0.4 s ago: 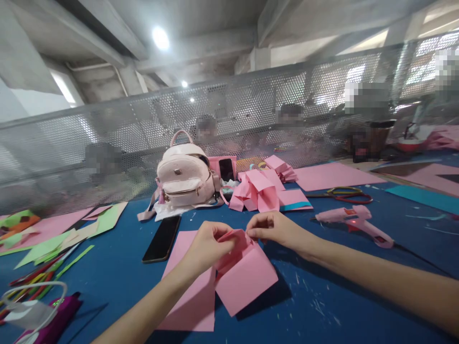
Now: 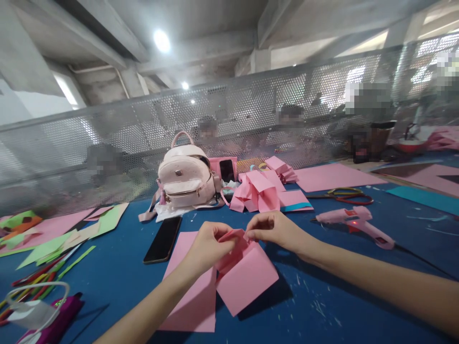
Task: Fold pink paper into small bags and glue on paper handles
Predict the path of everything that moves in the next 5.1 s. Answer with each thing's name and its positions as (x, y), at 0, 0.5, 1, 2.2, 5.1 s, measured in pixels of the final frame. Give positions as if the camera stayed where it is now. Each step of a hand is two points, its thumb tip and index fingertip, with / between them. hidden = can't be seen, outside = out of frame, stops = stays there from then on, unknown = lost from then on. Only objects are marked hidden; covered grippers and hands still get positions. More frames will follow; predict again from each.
small pink paper bag with handle: (246, 273) (246, 273) (246, 273) (243, 272) (253, 253)
left hand: (232, 244)/(236, 249) (235, 242)/(233, 250) (240, 239)/(237, 249) (228, 242)/(233, 249) (244, 254)/(243, 241)
right hand: (244, 236)/(246, 236) (242, 237)/(244, 237) (241, 239)/(244, 236) (260, 230)/(252, 233) (278, 268)/(266, 240)

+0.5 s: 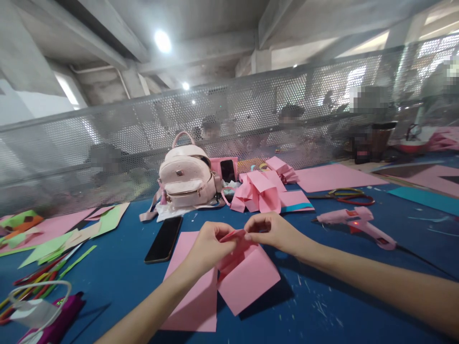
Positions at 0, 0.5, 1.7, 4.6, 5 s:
small pink paper bag with handle: (247, 273) (247, 273) (244, 272) (254, 253) (254, 252)
left hand: (236, 242)/(235, 250) (241, 239)/(239, 250) (230, 242)/(234, 249) (246, 254)/(244, 241) (243, 250)/(242, 242)
right hand: (243, 237)/(246, 237) (243, 239)/(245, 236) (262, 231)/(253, 234) (279, 269)/(267, 240) (279, 261)/(273, 247)

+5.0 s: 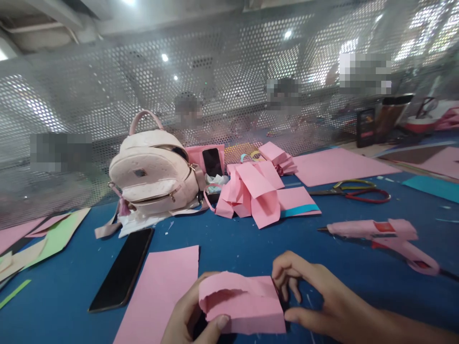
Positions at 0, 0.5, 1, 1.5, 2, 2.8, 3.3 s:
small pink paper bag with handle: (245, 305) (245, 305) (243, 305) (243, 303) (246, 307) (257, 331) (256, 324)
left hand: (228, 309)/(228, 279) (229, 310)/(230, 281) (227, 308)/(227, 280) (226, 309)/(226, 280) (227, 313)/(228, 284) (233, 326)/(236, 293) (228, 319)/(227, 284)
right hand: (283, 310)/(273, 287) (296, 330)/(271, 316) (297, 331)/(270, 316) (261, 280)/(239, 257) (238, 281)/(228, 273) (238, 301)/(230, 313) (241, 255)/(239, 259)

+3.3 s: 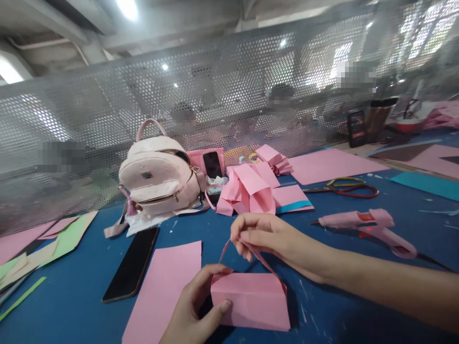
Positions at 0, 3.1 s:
small pink paper bag with handle: (251, 298) (219, 226)
pink paper sheet: (163, 290) (166, 307)
left hand: (227, 296)/(227, 270) (174, 262)/(174, 258)
right hand: (236, 237)/(235, 242) (393, 292)/(389, 289)

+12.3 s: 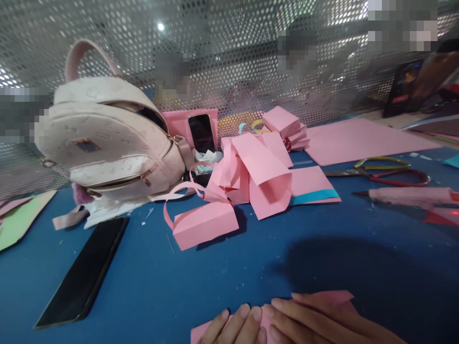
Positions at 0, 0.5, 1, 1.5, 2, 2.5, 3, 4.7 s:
pink paper sheet: hidden hidden hidden outside outside outside outside (265, 316)

